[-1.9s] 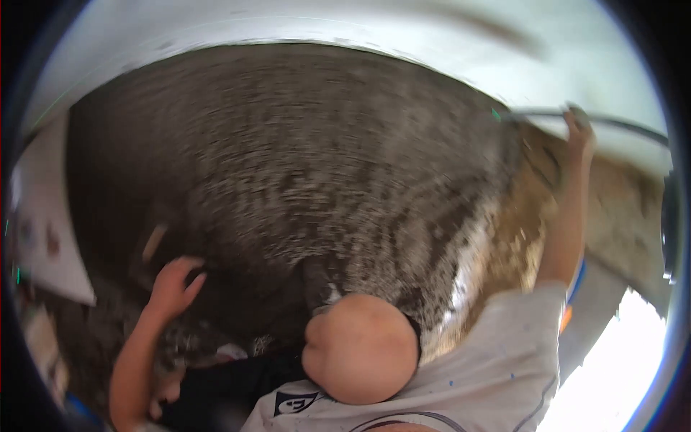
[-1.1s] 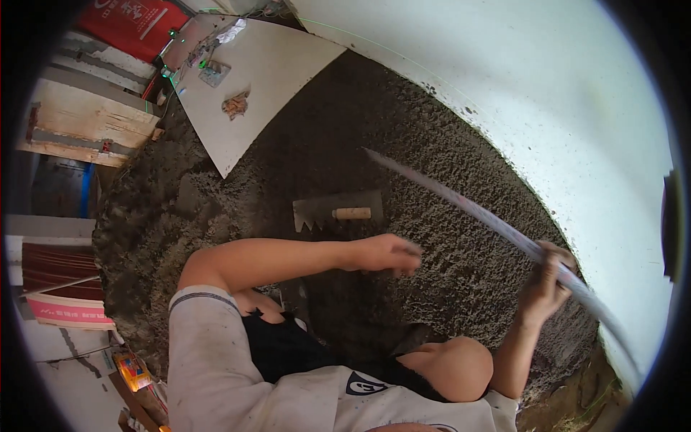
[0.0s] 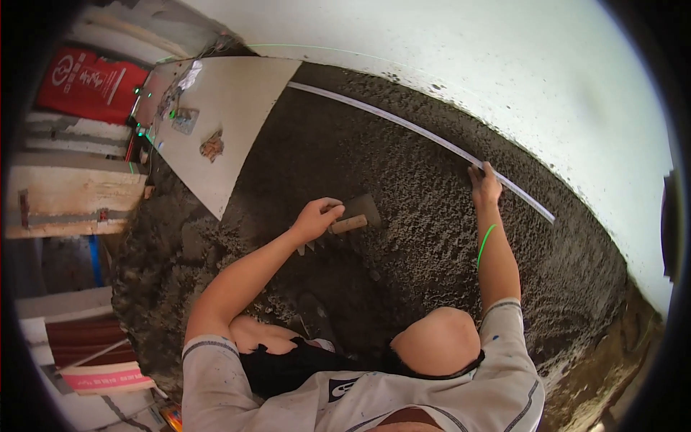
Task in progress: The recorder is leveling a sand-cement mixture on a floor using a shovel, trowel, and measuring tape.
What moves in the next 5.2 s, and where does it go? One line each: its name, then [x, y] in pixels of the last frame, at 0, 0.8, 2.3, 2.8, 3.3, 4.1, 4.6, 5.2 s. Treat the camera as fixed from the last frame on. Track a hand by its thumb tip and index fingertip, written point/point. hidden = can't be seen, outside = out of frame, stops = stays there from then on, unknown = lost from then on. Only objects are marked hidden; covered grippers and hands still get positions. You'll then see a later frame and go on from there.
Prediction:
long metal straightedge with ruler markings: [437, 139] [447, 142] [510, 191] [522, 198] [524, 199] [537, 209] [555, 226] [321, 95]
left hand: [344, 209]/[344, 207] [342, 206]/[342, 206] [388, 229]/[384, 227] [390, 229]/[385, 226] [384, 230]/[380, 228] [389, 233]/[385, 229] [439, 230]/[443, 195] [275, 222]/[266, 221]
right hand: [487, 164]/[486, 165] [488, 179]/[486, 181] [579, 256]/[577, 259] [573, 254]/[572, 260] [556, 226]/[553, 233] [575, 246]/[575, 252] [581, 252]/[578, 256] [353, 264]/[357, 244]

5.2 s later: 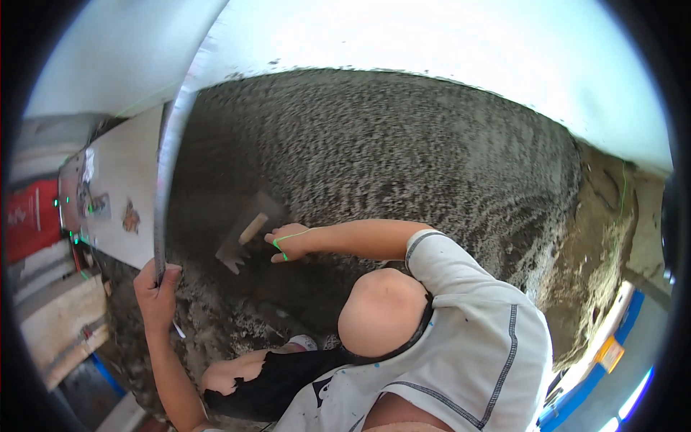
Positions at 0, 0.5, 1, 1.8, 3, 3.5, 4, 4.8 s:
long metal straightedge with ruler markings: [173, 135] [191, 151] [303, 123] [217, 167] [182, 253] [135, 263] [130, 262] [118, 275]
large-toothed trowel with wooden handle: [248, 232] [256, 223] [479, 322] [438, 264] [409, 313] [337, 320] [331, 292] [221, 277]
left hand: [178, 267]/[173, 270] [161, 246]/[156, 241] [224, 222]/[225, 214] [197, 258]/[192, 252] [167, 300]/[166, 294] [126, 292]/[129, 286] [117, 291]/[123, 282] [107, 302]/[113, 298]
right hand: [278, 261]/[273, 241] [247, 233]/[252, 220] [454, 350]/[468, 340] [429, 289]/[437, 281] [407, 345]/[412, 331] [343, 344]/[350, 335] [320, 301]/[321, 306] [203, 288]/[212, 293]

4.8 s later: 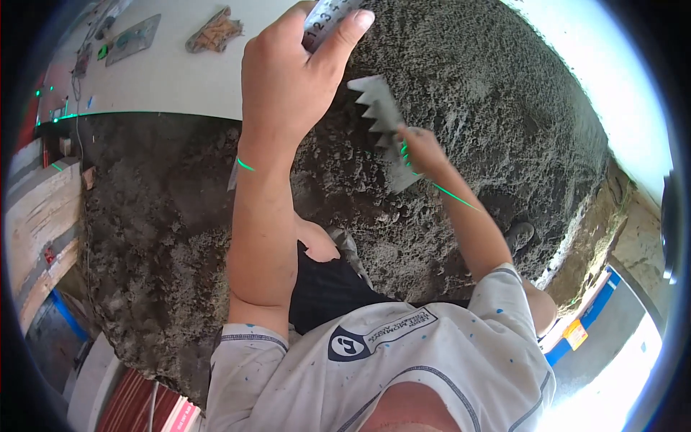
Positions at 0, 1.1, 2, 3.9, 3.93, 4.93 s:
long metal straightedge with ruler markings: [327, 18] [340, 5] outside [203, 55] [205, 52] [199, 27]
large-toothed trowel with wooden handle: [387, 130] [400, 98] [389, 104] [346, 65] [351, 49] [410, 55]
left hand: [363, 19]/[333, 36] [379, 2]/[343, 32] [322, 18]/[291, 44] [241, 28]/[230, 66] [234, 31]/[224, 70] [215, 35]/[208, 69]
right hand: [396, 129]/[398, 142] [396, 128]/[408, 131] [403, 102]/[409, 97] [348, 79]/[362, 86] [349, 63]/[363, 74] [416, 88]/[429, 84]

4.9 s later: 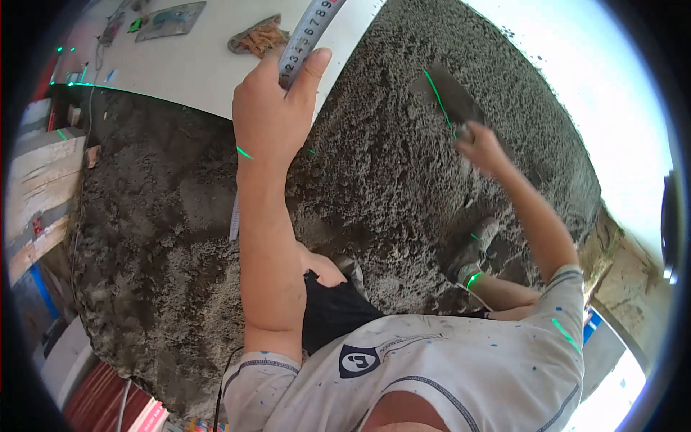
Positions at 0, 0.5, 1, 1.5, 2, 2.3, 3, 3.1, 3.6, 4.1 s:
long metal straightedge with ruler markings: [308, 35] [258, 61] [258, 75] [241, 85] [263, 64] [287, 48] [299, 36] [299, 37] [303, 45] [281, 30]
large-toothed trowel with wooden handle: [453, 108] [401, 46] [373, 96] [348, 146] [348, 182] [381, 147] [394, 102] [376, 120] [373, 178] [415, 59]
left hand: [330, 53]/[298, 82] [279, 124]/[258, 128] [275, 119]/[259, 128] [266, 121]/[255, 132] [287, 104]/[272, 117] [305, 99]/[286, 109] [309, 106]/[287, 112] [309, 105]/[288, 112] [316, 98]/[296, 111] [289, 113]/[271, 124]
right hand: [454, 140]/[465, 137] [424, 52]/[425, 44] [403, 97]/[402, 93] [377, 153]/[376, 147] [363, 211]/[368, 201] [385, 170]/[395, 162] [409, 110]/[417, 108] [392, 135]/[398, 130] [374, 203]/[381, 192] [417, 72]/[426, 81]

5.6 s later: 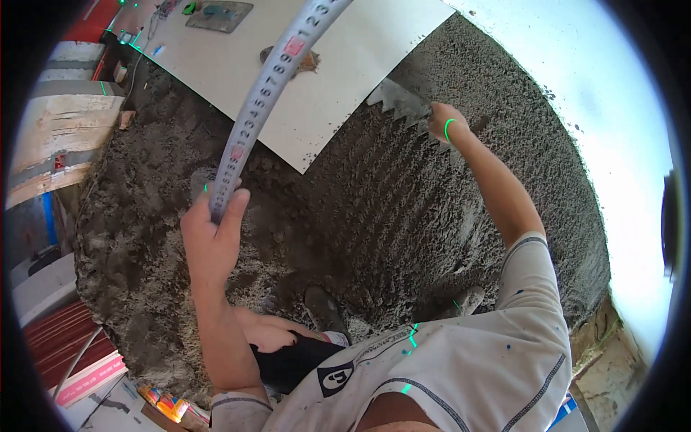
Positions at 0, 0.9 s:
long metal straightedge with ruler markings: [259, 103] [190, 139]
large-toothed trowel with wooden handle: [410, 108] [335, 205]
left hand: [245, 189]/[234, 185] [196, 175]/[204, 178]
right hand: [439, 120]/[437, 113] [358, 220]/[359, 212]

